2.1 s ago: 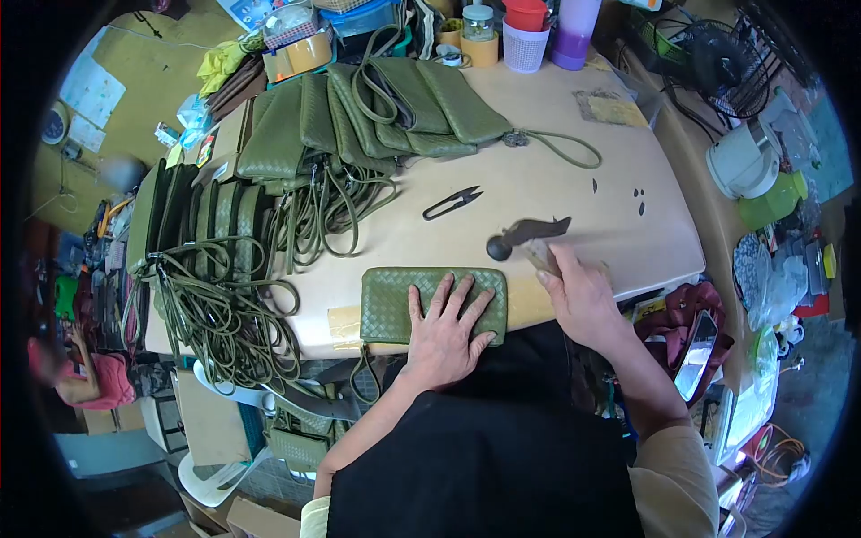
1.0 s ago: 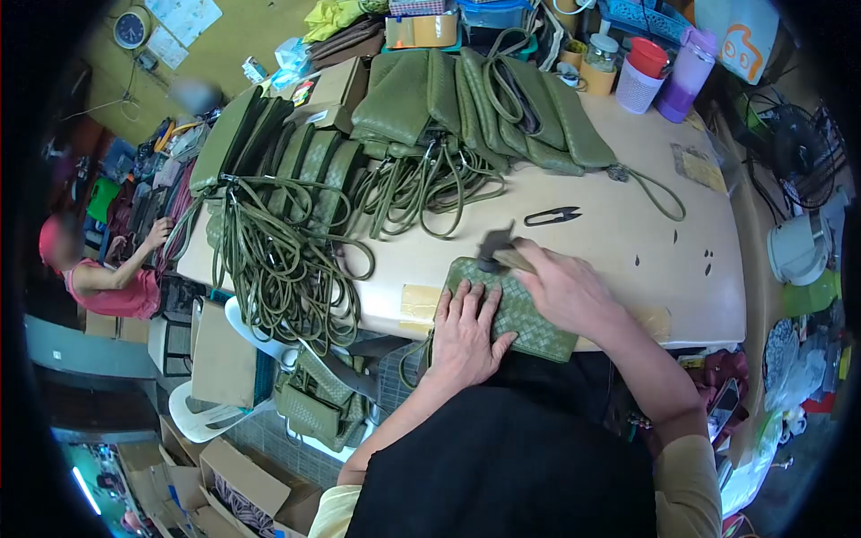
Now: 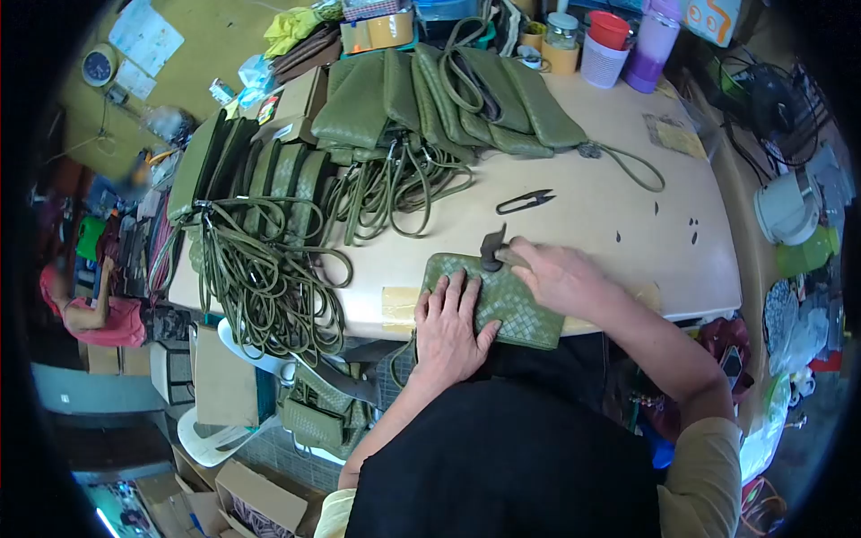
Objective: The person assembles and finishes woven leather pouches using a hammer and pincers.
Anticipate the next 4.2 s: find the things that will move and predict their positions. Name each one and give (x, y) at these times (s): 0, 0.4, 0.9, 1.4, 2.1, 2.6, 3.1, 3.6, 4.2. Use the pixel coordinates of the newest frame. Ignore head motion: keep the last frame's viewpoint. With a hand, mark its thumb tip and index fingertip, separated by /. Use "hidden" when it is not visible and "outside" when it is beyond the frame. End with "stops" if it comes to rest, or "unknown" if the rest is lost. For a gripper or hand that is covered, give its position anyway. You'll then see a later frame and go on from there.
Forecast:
green woven leather zip pouch with wrist strap: (492, 301) (496, 302) (493, 300) (496, 288) (495, 297) (499, 295) (499, 297) (502, 300) (501, 280)
hammer with wooden handle: (518, 258) (598, 263) (610, 266) (606, 254) (523, 221) (560, 285) (597, 343) (601, 240) (581, 232)
left hand: (497, 323)/(474, 278) (496, 323)/(476, 277) (436, 312)/(413, 298) (523, 392)/(534, 354) (519, 313)/(505, 269) (512, 292)/(499, 258) (521, 298)/(499, 258) (456, 334)/(475, 299) (509, 338)/(501, 340)
right hand: (515, 271)/(516, 247) (598, 276)/(603, 253) (606, 282)/(610, 255) (615, 273)/(615, 233) (530, 239)/(512, 197) (571, 298)/(557, 256) (607, 360)/(601, 321) (606, 265)/(595, 224) (509, 343)/(512, 318)

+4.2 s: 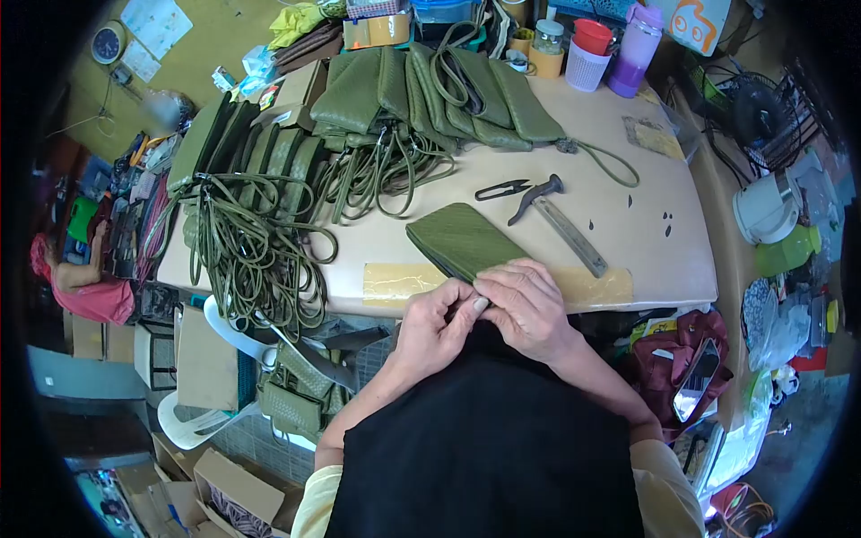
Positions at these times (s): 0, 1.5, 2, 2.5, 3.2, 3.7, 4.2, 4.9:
green woven leather zip pouch with wrist strap: (474, 249) (508, 276) (511, 278) (511, 284) (495, 274) (480, 280) (475, 278) (476, 240)
left hand: (481, 304)/(473, 307) (454, 281)/(453, 277) (458, 290)/(456, 284) (462, 291)/(459, 282) (435, 295)/(431, 288) (418, 290)/(415, 282) (424, 280)/(427, 284) (491, 272)/(466, 177)
right hand: (480, 309)/(482, 281) (471, 278)/(482, 266) (455, 274)/(470, 281) (482, 269)/(473, 272) (545, 260)/(557, 239) (541, 274)/(541, 255) (539, 269)/(538, 260) (480, 269)/(472, 252)

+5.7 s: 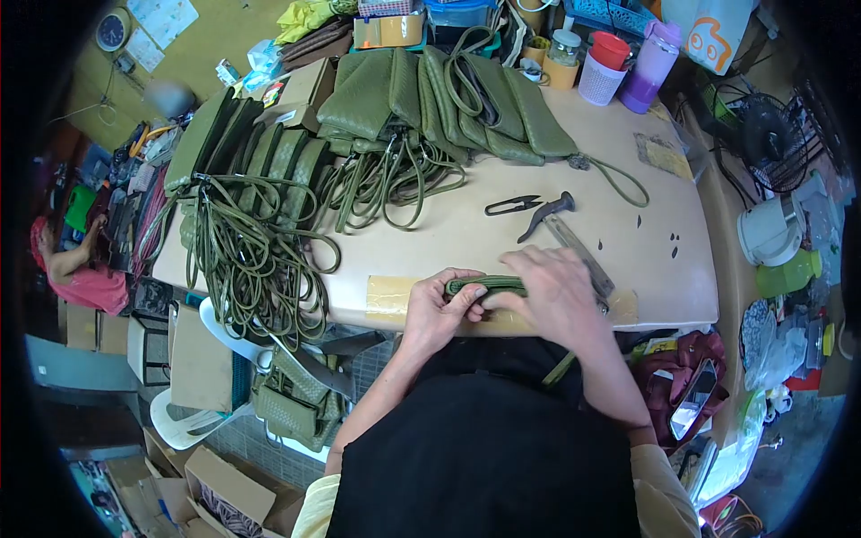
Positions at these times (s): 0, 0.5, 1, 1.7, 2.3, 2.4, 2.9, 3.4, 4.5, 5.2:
green woven leather zip pouch with wrist strap: (518, 289) (522, 295) (501, 295) (486, 288) (487, 258) (486, 260) (489, 258) (493, 260) (497, 253) (497, 248)
left hand: (479, 286)/(480, 278) (480, 291)/(482, 288) (461, 289)/(461, 281) (445, 288)/(445, 279) (413, 245)/(433, 259) (412, 247)/(433, 260) (441, 256)/(440, 249) (422, 265)/(429, 255) (461, 292)/(454, 268) (452, 262)/(444, 270)
right hand: (495, 293)/(515, 265) (481, 275)/(492, 280) (523, 276)/(531, 270) (527, 290)/(536, 274) (539, 262)/(542, 249) (537, 262)/(541, 252) (552, 255)/(545, 253) (562, 274)/(553, 258) (542, 297)/(542, 278) (524, 273)/(526, 270)

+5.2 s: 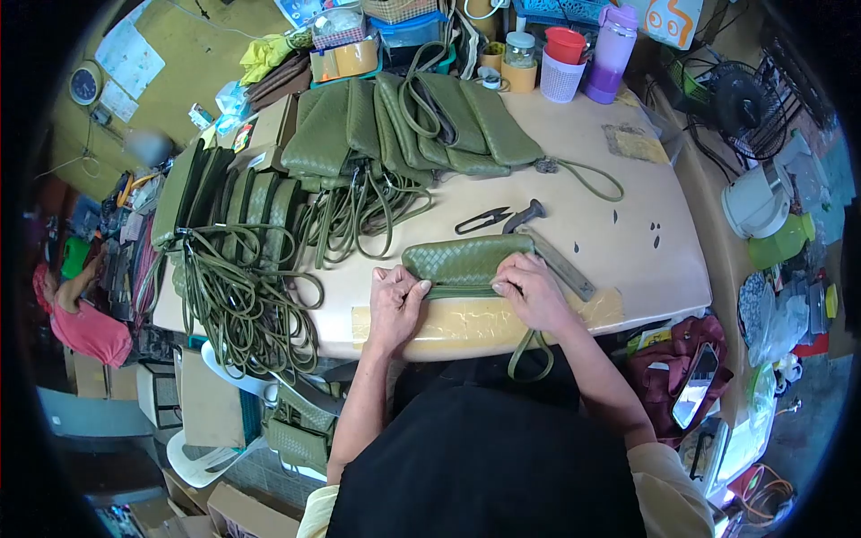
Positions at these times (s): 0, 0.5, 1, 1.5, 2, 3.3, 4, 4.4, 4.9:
green woven leather zip pouch with wrist strap: (470, 266) (471, 268) (495, 272) (494, 274) (496, 275) (469, 275) (472, 262) stops
left hand: (427, 286)/(421, 294) (426, 297)/(422, 295) (459, 298)/(458, 281) (455, 278)/(459, 272) (452, 282)/(456, 278) (387, 280)/(384, 260) (438, 297)/(438, 283) (423, 277)/(431, 266) (424, 292)/(432, 280)
right hand: (498, 287)/(501, 284) (496, 287)/(497, 286) (532, 261)/(534, 261) (532, 268)/(535, 269) (503, 294)/(486, 279) (549, 269)/(551, 232) (500, 294)/(505, 262) (445, 280)/(450, 280) (476, 278)/(463, 272)

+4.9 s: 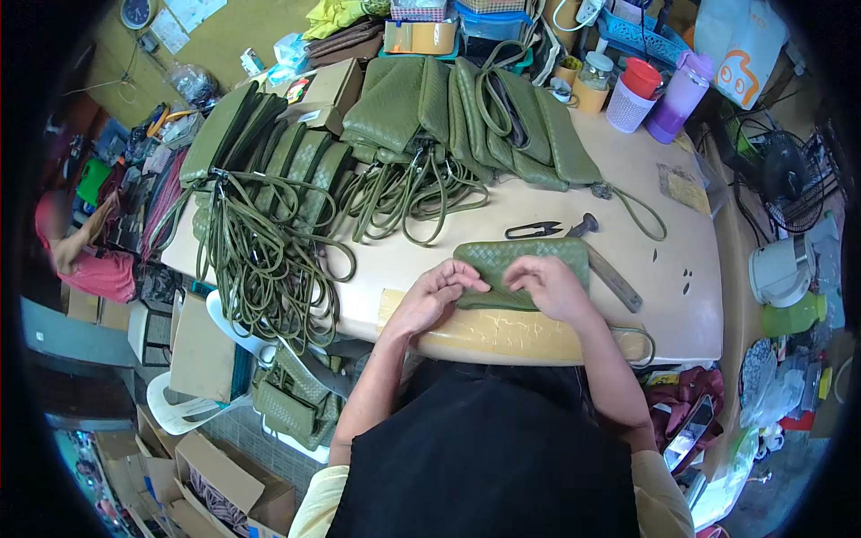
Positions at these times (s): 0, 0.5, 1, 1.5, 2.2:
green woven leather zip pouch with wrist strap: (521, 274) (514, 291) (518, 293) (501, 217) (226, 128)
hammer with wooden handle: (601, 266) (607, 244) (610, 234) stops
left hand: (465, 289)/(475, 279) (518, 321)/(530, 283) (493, 317)/(474, 258) (449, 305)/(439, 267) (232, 156)/(211, 150)
right hand: (517, 286)/(506, 277) (570, 260)/(586, 218) (540, 321)/(568, 266) (546, 290)/(547, 287) (527, 309)/(523, 305)

